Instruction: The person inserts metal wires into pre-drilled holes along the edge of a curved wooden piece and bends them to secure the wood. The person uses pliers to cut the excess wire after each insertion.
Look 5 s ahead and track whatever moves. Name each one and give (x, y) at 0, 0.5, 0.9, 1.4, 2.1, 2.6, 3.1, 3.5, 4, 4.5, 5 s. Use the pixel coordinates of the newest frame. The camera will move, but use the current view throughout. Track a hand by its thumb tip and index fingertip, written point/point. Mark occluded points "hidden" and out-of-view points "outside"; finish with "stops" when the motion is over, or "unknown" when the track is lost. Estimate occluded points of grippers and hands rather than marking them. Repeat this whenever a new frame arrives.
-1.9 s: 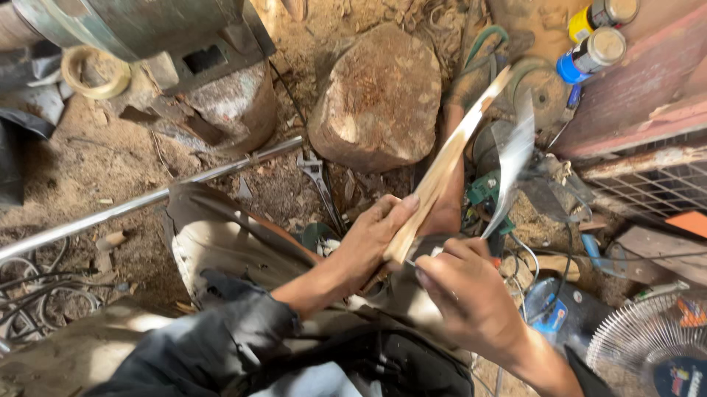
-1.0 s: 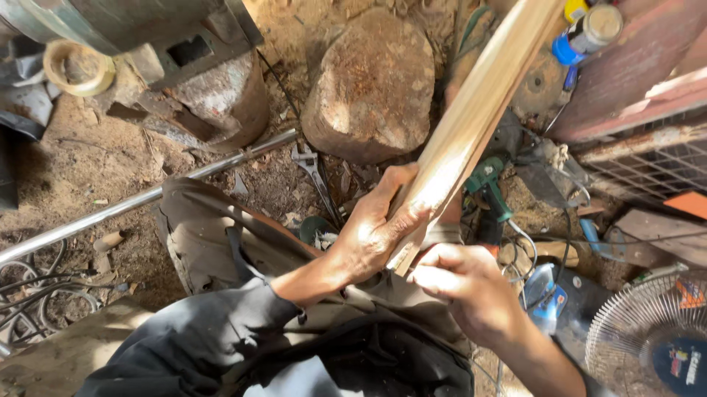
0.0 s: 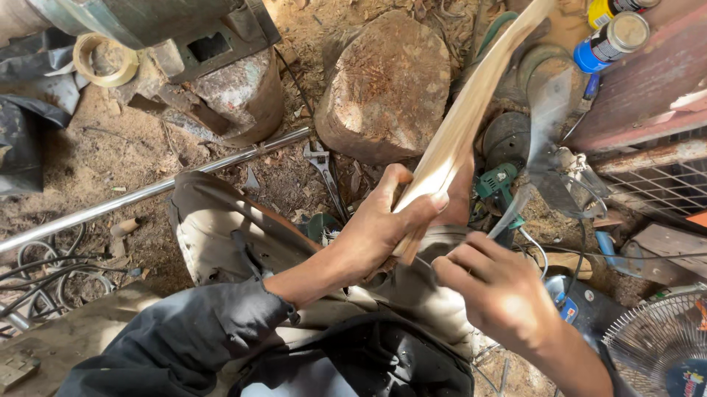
curved wooden piece: (458, 135) (448, 141) (442, 138) (452, 138) (481, 155) (433, 141) (417, 133) (430, 156) (443, 118) (448, 58) (417, 71)
thin metal wire: (510, 215) (528, 239) (418, 274) (422, 280) (497, 198) (499, 198) (491, 194) (483, 189) (482, 159) (450, 307) (407, 281)
left hand: (440, 198)/(423, 192) (436, 201)/(421, 194) (429, 205)/(417, 196) (431, 216)/(420, 190) (443, 221)/(433, 215) (422, 192)/(410, 198) (415, 192)/(402, 186) (421, 172)/(419, 192) (430, 143)/(436, 156) (450, 143)/(420, 108) (438, 140)/(403, 120)
right hand: (461, 288)/(445, 274) (442, 285)/(440, 273) (448, 295)/(434, 276) (455, 288)/(440, 283) (427, 299)/(418, 280) (435, 276)/(419, 257) (426, 272)/(423, 263) (438, 247)/(424, 238) (443, 222)/(434, 214) (459, 229)/(447, 227) (450, 222)/(443, 212)

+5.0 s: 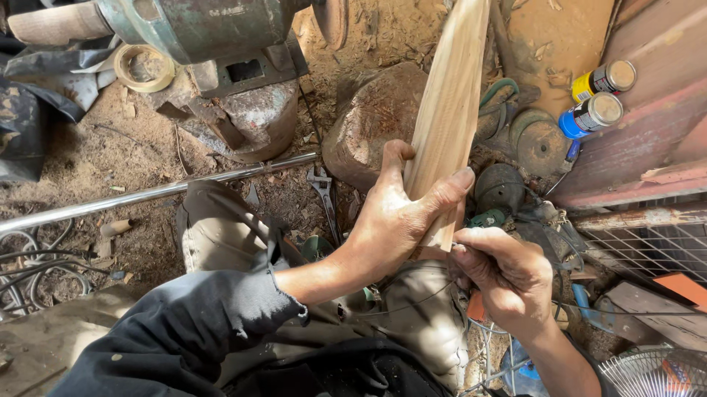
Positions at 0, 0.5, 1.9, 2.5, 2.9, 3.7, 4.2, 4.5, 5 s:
curved wooden piece: (447, 116) (433, 126) (397, 126) (422, 125) (389, 120) (371, 141) (396, 162) (396, 178) (399, 163)
thin metal wire: (414, 303) (448, 236) (417, 191) (430, 171) (414, 177) (416, 201) (418, 218) (425, 243) (430, 257)
left hand: (463, 176)/(427, 155) (451, 168)/(415, 159) (401, 135)/(403, 123) (434, 141)/(417, 105) (402, 148)/(378, 109) (382, 179)/(355, 155) (413, 172)/(386, 158) (411, 194)/(386, 177) (416, 202)/(393, 178)
right hand: (459, 251)/(453, 242) (452, 235)/(450, 222) (499, 226)/(497, 220) (505, 279)/(501, 276) (474, 237)/(472, 235) (349, 290)/(349, 287) (335, 292)/(334, 287) (355, 265)/(356, 255) (457, 289)/(444, 270)

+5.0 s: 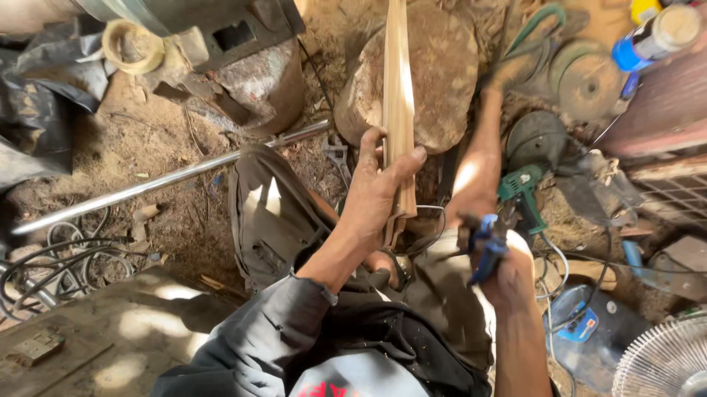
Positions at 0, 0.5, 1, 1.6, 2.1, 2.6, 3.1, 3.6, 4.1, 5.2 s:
curved wooden piece: (398, 110) (400, 93) (424, 77) (472, 72) (470, 56) (455, 50) (462, 75) (430, 106) (416, 142) (395, 94)
thin metal wire: (440, 215) (446, 214) (458, 214) (499, 237) (459, 183) (464, 210) (454, 234) (438, 253) (422, 246) hidden
blue-handled pliers: (484, 248) (471, 299) (465, 288) (479, 291) (489, 348) (484, 259) (471, 271) (450, 287) (421, 273) (461, 164)
left hand: (418, 155)/(395, 128) (428, 162)/(397, 127) (430, 146)/(418, 106) (435, 142)/(454, 115) (463, 98)/(464, 50) (438, 130)/(437, 76) (444, 154)/(439, 83) (419, 183)/(401, 117) (411, 197)/(403, 158) (378, 204)/(373, 199)
right hand: (480, 242)/(466, 221) (463, 298)/(453, 259) (454, 298)/(447, 271) (495, 301)/(460, 264) (479, 334)/(429, 311) (462, 294)/(505, 221) (461, 283)/(493, 231) (444, 295)/(460, 261) (405, 279)/(423, 271) (440, 183)/(448, 174)

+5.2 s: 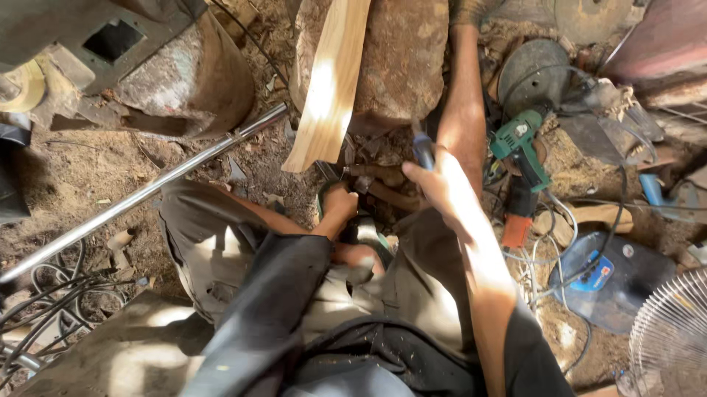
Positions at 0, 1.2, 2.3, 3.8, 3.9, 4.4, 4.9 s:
curved wooden piece: (331, 72) (331, 72) (331, 72) (331, 72) (331, 72) (336, 50) (359, 106)
thin metal wire: hidden (386, 197) (339, 129) (425, 324) (429, 317) (423, 291) (375, 252)
blue-handled pliers: (423, 149) (394, 94) stops
left hand: (356, 190)/(350, 185) (384, 186)/(386, 193) (381, 162)/(388, 177) (411, 257)/(430, 246) (425, 272)/(443, 261) (353, 128)/(316, 79) (287, 150)/(359, 153)
right hand: (408, 169)/(419, 155) (400, 262)/(402, 261) (414, 241)/(402, 238) (441, 210)/(434, 201) (459, 204)/(434, 200) (530, 209)/(512, 192) (403, 274)/(411, 278)

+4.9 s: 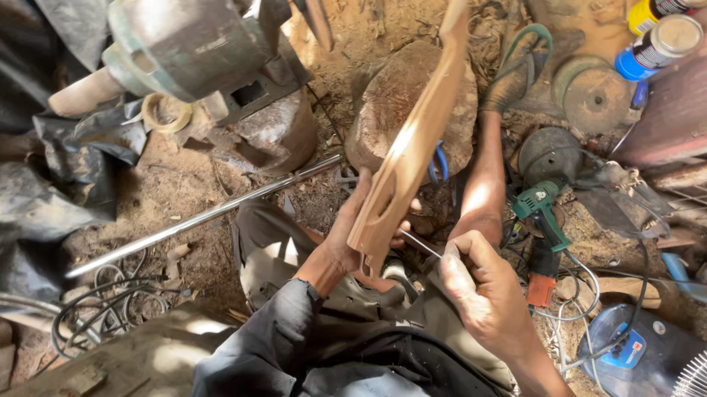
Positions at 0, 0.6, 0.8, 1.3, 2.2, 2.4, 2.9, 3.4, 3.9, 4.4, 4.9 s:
curved wooden piece: (414, 149) (432, 186) (437, 191) (440, 199) (494, 217) (504, 206) (504, 222) (493, 231) (489, 240) (506, 222) (466, 224)
thin metal wire: (420, 244) (398, 262) (401, 269) (423, 275) (567, 282) (462, 312) (470, 370) (467, 370) (575, 319) (465, 361) (471, 378)
left hand: (359, 176)/(405, 187) (376, 199)/(426, 226) (379, 203)/(429, 223) (402, 225)/(438, 200) (442, 258)/(484, 239) (442, 264)/(473, 232) (452, 282)/(478, 250) (447, 275)/(482, 257) (440, 294)/(477, 260) (449, 287)/(482, 260) (428, 285)/(450, 240)
right hand: (441, 259)/(446, 267) (409, 280)/(419, 273) (408, 289)/(415, 282) (430, 300)/(433, 292) (464, 321)/(459, 310) (470, 321)/(464, 318) (480, 325)/(478, 313) (470, 328)/(477, 326) (474, 337)/(474, 323) (496, 333)/(478, 330) (453, 324)/(443, 316)

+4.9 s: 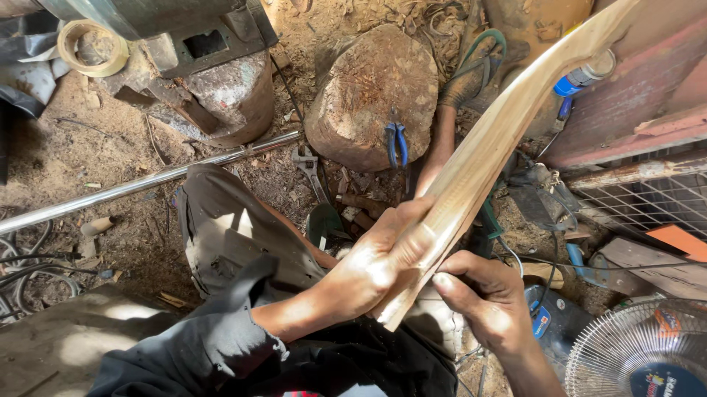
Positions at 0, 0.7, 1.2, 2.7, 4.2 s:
curved wooden piece: (481, 165) (244, 156) (260, 160) (209, 173) (301, 185)
thin metal wire: (453, 325) (381, 141) (408, 109) (378, 155) hidden
blue-handled pliers: (395, 140) (395, 140) (429, 195) (357, 207) (399, 125)
left hand: (426, 235)/(437, 201) (322, 180)/(324, 175) (342, 165)/(338, 154) (329, 169)/(324, 168) (288, 186)/(319, 196)
right hand: (438, 278)/(426, 272) (382, 168)/(405, 145) (428, 223)/(428, 208) (364, 237)/(369, 219) (384, 131)/(403, 131)

